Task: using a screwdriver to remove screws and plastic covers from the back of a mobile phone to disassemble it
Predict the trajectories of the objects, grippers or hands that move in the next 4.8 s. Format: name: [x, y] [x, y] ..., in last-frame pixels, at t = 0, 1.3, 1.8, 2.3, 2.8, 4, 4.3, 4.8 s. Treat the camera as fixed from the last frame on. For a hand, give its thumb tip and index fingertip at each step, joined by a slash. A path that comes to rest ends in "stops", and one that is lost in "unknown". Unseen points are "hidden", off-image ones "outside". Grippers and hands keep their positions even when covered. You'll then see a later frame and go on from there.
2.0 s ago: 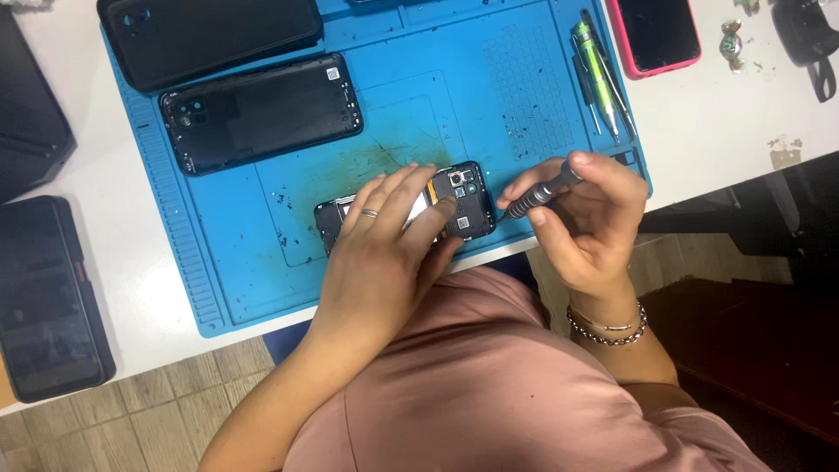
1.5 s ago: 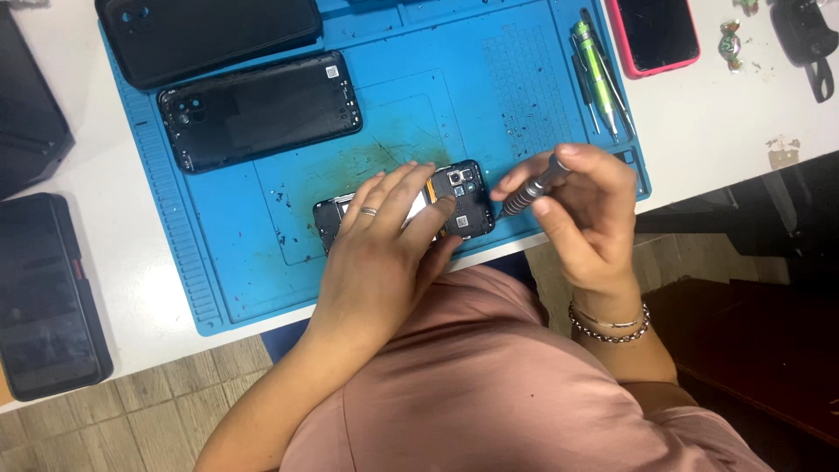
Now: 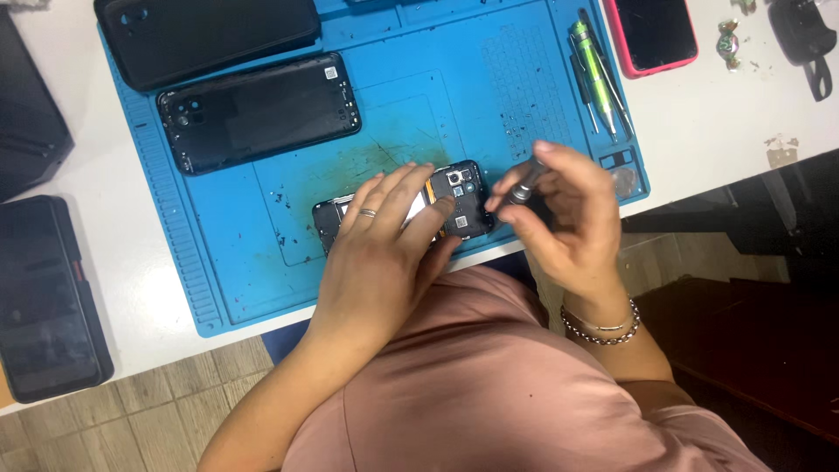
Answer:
silver precision screwdriver: [523, 187] [566, 175] [570, 172] [576, 174] [554, 139] [482, 56] [492, 52] [485, 60]
small black plastic motherboard cover: [463, 199] [463, 199] [467, 199] [453, 154] [439, 111] stops
left hand: [451, 233]/[448, 205] [466, 237]/[454, 202] [467, 239]/[451, 205] [426, 177]/[421, 193] [417, 71]/[403, 98] [410, 75]/[394, 79] [403, 73]/[390, 81] [410, 76]/[394, 76]
right hand: [505, 211]/[540, 152] [551, 187]/[615, 130] [552, 187]/[619, 128] [557, 189]/[625, 129] [550, 143]/[605, 55] [449, 67]/[454, 69] [459, 55]/[456, 61] [457, 68]/[456, 75]

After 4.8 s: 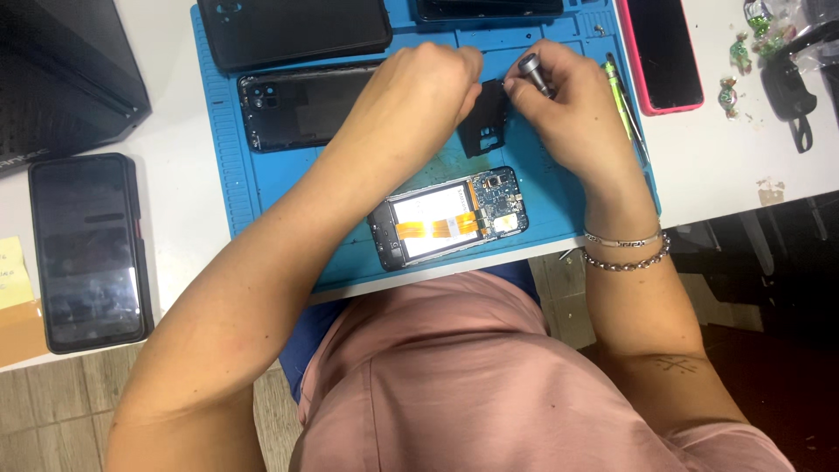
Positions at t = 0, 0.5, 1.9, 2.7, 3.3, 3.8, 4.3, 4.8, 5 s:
silver precision screwdriver: [539, 79] [537, 80] [550, 93] [555, 81] [642, 68] [654, 128] [662, 150] [669, 127] [660, 120]
small black plastic motherboard cover: [482, 119] [482, 118] [480, 109] [494, 94] [528, 71] [532, 80] stops
left hand: [468, 87]/[455, 85] [464, 87]/[451, 89] [463, 75]/[448, 74] [468, 61]/[468, 80] [505, 39]/[515, 43] [490, 85]/[491, 77] [478, 96]/[479, 90] [425, 244]/[465, 181] [468, 243]/[476, 163]
right hand: [513, 83]/[512, 89] [509, 81]/[514, 90] [516, 100]/[512, 102] [529, 79]/[535, 113] [655, 35]/[648, 25] [668, 103]/[676, 54] [697, 110]/[642, 85] [694, 113]/[694, 65] [671, 118]/[709, 54]

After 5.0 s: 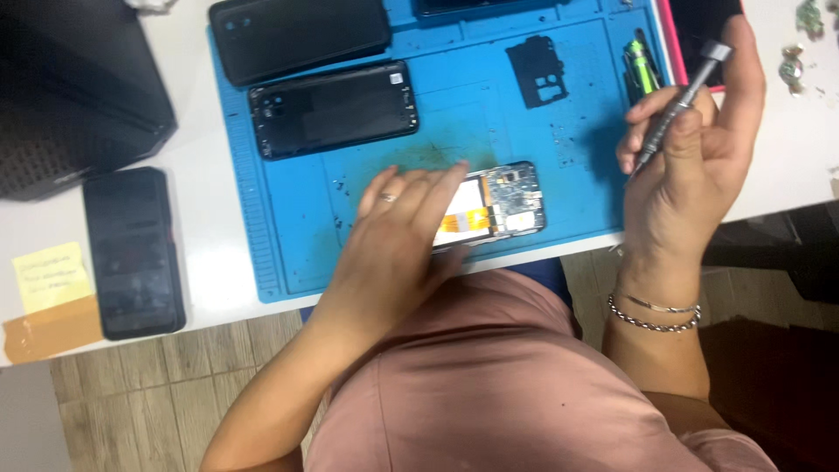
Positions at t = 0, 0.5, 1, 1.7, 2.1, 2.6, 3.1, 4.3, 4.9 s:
silver precision screwdriver: [675, 111] [641, 113] [684, 125] [656, 128] [574, 146] [481, 187] [460, 295] [413, 272] [461, 292]
left hand: [462, 249]/[465, 167] [339, 235]/[307, 177] [399, 272]/[388, 206] [405, 250]/[398, 199] [403, 256]/[392, 198] [358, 259]/[337, 198] [390, 258]/[388, 213] [385, 259]/[383, 202] [379, 233]/[375, 227]
right hand: [679, 113]/[741, 29] [655, 95]/[672, 40] [713, 95]/[698, 41] [664, 104]/[674, 42] [561, 162]/[627, 55] [453, 199]/[487, 125] [437, 297]/[445, 287] [422, 303]/[427, 311] [438, 287]/[447, 279]

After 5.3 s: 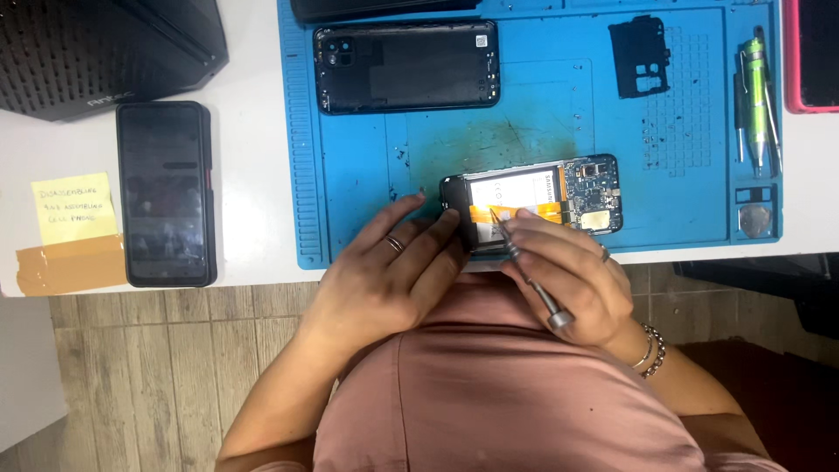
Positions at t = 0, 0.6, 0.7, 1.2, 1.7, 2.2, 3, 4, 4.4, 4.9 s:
silver precision screwdriver: [531, 273] [559, 158] [550, 129] [494, 115] [491, 119] [472, 124] [476, 119] [476, 121] [481, 118] [491, 115]
left hand: [454, 245]/[457, 248] [449, 243]/[464, 232] stops
right hand: [497, 268]/[525, 259] [541, 181]/[577, 129] [514, 152]/[602, 50] [468, 138]/[523, 50] [465, 145]/[518, 58] [471, 146]/[485, 68] [488, 132]/[491, 53] [503, 132]/[490, 63] [464, 139]/[497, 55] [472, 135]/[515, 50]

